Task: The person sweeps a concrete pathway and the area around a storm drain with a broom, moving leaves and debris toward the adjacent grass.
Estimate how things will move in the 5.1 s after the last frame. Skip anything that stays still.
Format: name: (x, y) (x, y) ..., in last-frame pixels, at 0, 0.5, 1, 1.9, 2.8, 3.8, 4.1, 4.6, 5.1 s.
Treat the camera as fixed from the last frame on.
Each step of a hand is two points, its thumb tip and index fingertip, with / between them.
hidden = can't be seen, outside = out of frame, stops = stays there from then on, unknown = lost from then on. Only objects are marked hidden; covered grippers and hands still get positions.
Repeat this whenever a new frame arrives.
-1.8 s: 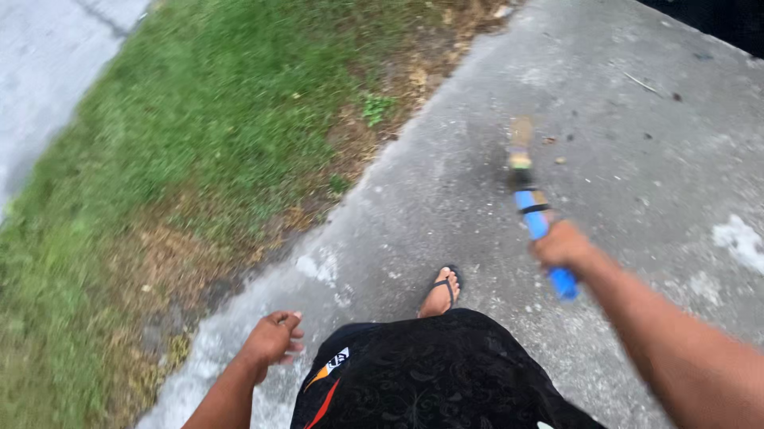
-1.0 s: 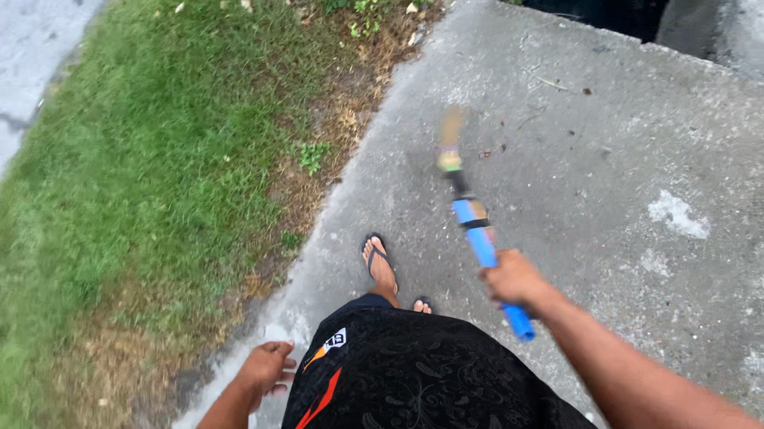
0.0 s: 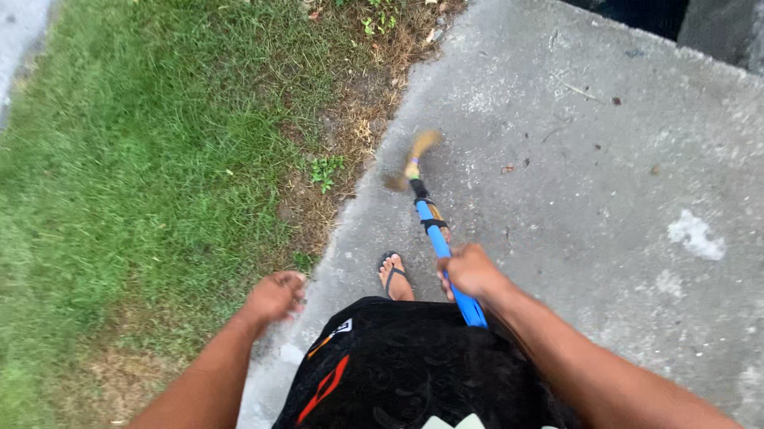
straw broom with blue handle: (430, 217) (433, 198) (423, 204) (495, 170) (585, 146) (666, 61) (618, 21) outside outside
left hand: (302, 281)/(304, 285) (291, 287)/(294, 289) (294, 261)/(296, 264) (317, 258)/(319, 263) (392, 204)/(385, 208) (420, 125)/(412, 135) (430, 51)/(424, 66) outside outside
right hand: (439, 266)/(443, 274) (445, 247)/(445, 254) (432, 253)/(433, 258) (503, 220)/(506, 229) (639, 189)/(639, 200) (665, 114)/(682, 115) (648, 45)/(644, 59) outside outside

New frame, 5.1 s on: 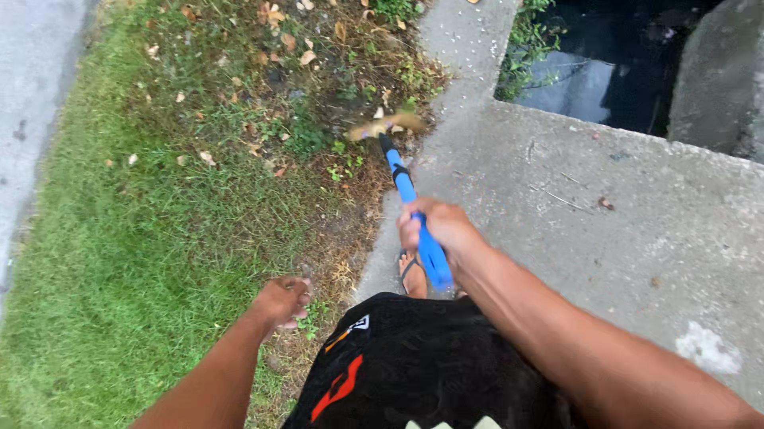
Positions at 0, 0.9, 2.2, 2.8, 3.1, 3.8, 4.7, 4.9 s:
straw broom with blue handle: (401, 179) (486, 174) (525, 196) (529, 216) (501, 249) (527, 187) (580, 103) (545, 116)
left hand: (307, 285)/(310, 286) (336, 286)/(334, 287) (348, 287)/(345, 287) (357, 276)/(355, 274) (371, 287)/(366, 287) (369, 282)/(366, 286) (376, 275)/(370, 277) (374, 290)/(372, 296)
right hand: (412, 206)/(411, 213) (482, 190)/(481, 194) (544, 256)/(539, 251) (543, 275)/(540, 277) (547, 286)/(544, 288) (568, 218)/(556, 225) (564, 134)/(570, 135) (558, 161)/(559, 165)

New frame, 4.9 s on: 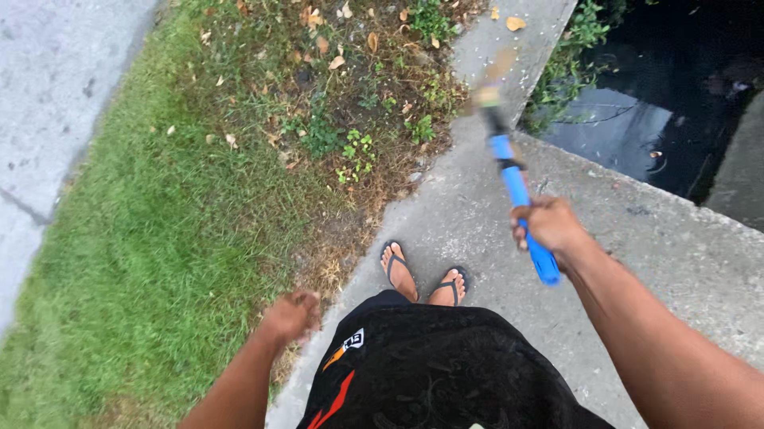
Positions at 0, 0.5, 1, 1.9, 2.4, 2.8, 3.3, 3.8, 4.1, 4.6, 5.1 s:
straw broom with blue handle: (509, 164) (451, 136) (442, 125) (416, 150) (424, 142) (384, 151) (394, 158) (450, 193) (531, 168) (584, 84) (598, 41)
left hand: (316, 295)/(318, 299) (286, 254)/(286, 254) (263, 226)/(272, 233) (270, 224)/(277, 227) (277, 225)/(281, 230) (281, 237)/(283, 245) (281, 247)/(283, 257) (287, 241)/(288, 252) (299, 232)/(303, 236) (365, 176)/(359, 189) (414, 132)/(400, 145)
right hand: (514, 211)/(515, 216) (459, 176)/(454, 184) (445, 177)/(445, 184) (413, 189)/(414, 196) (412, 185)/(417, 194) (396, 182)/(396, 188) (411, 206)/(409, 212) (480, 236)/(476, 241) (522, 211)/(526, 219) (568, 129)/(578, 138) (584, 68)/(586, 70)

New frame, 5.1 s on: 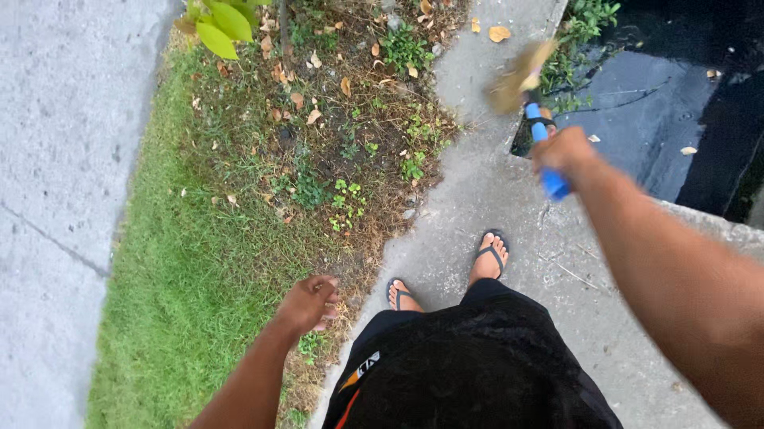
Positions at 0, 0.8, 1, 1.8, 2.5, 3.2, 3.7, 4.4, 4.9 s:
straw broom with blue handle: (540, 123) (513, 95) (527, 118) (577, 133) (636, 255) (620, 92) outside outside outside
left hand: (334, 281)/(331, 280) (347, 282)/(345, 287) (346, 274)/(346, 280) (352, 269)/(352, 267) (382, 240)/(380, 239) (604, 157)/(603, 158) outside outside outside
right hand: (528, 152)/(531, 154) (521, 142)/(523, 146) (547, 145)/(543, 155) (584, 189)/(584, 194) (693, 312)/(681, 312) (597, 173)/(613, 162) (627, 200)/(644, 208) (667, 147)/(668, 163) (673, 125)/(666, 142)

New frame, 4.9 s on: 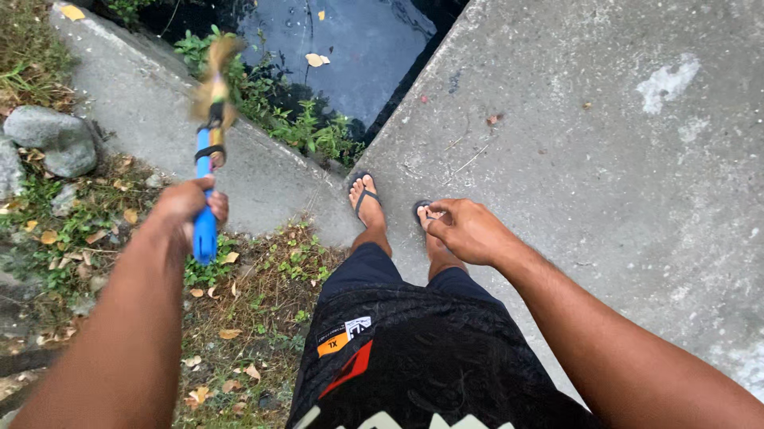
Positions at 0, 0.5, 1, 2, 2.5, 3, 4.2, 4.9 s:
straw broom with blue handle: (209, 148) (63, 111) (160, 128) (642, 332) (552, 288) (526, 292) (659, 297) (759, 290)
left hand: (208, 184)/(209, 189) (136, 106)/(139, 116) (193, 171)/(195, 181) (491, 258)/(481, 242) (482, 278)/(468, 257) (407, 234)/(401, 216) (570, 252)/(549, 231) (609, 268)/(581, 246)
right hand: (427, 224)/(432, 208) (440, 224)/(449, 209) (451, 226)/(455, 213) (611, 379)/(609, 388) (529, 285)/(525, 287) (503, 331)/(501, 337) (628, 296)/(631, 296) (724, 314)/(719, 314)

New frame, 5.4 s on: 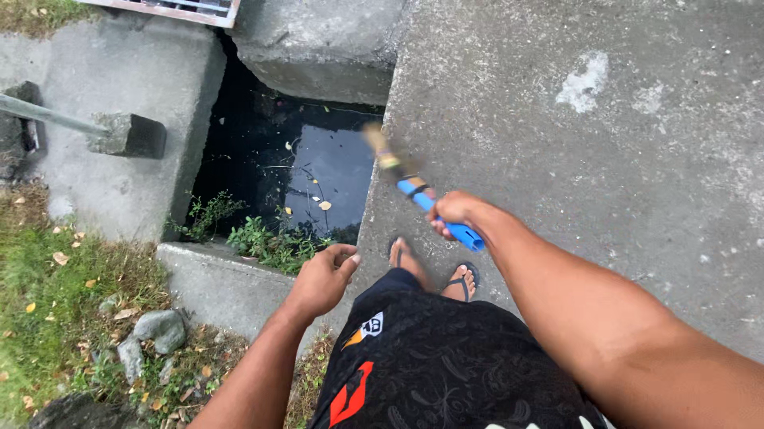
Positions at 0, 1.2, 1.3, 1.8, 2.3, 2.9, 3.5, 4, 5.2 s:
straw broom with blue handle: (417, 191) (460, 42) (546, 18) outside outside outside outside outside outside
left hand: (355, 259)/(350, 253) (342, 66)/(339, 71) (340, 61)/(334, 63) outside outside/(394, 11) outside/(406, 4) outside outside outside
right hand: (431, 218)/(435, 218) (474, 87)/(472, 87) (564, 67)/(561, 61) (506, 28)/(506, 36) outside outside outside outside outside

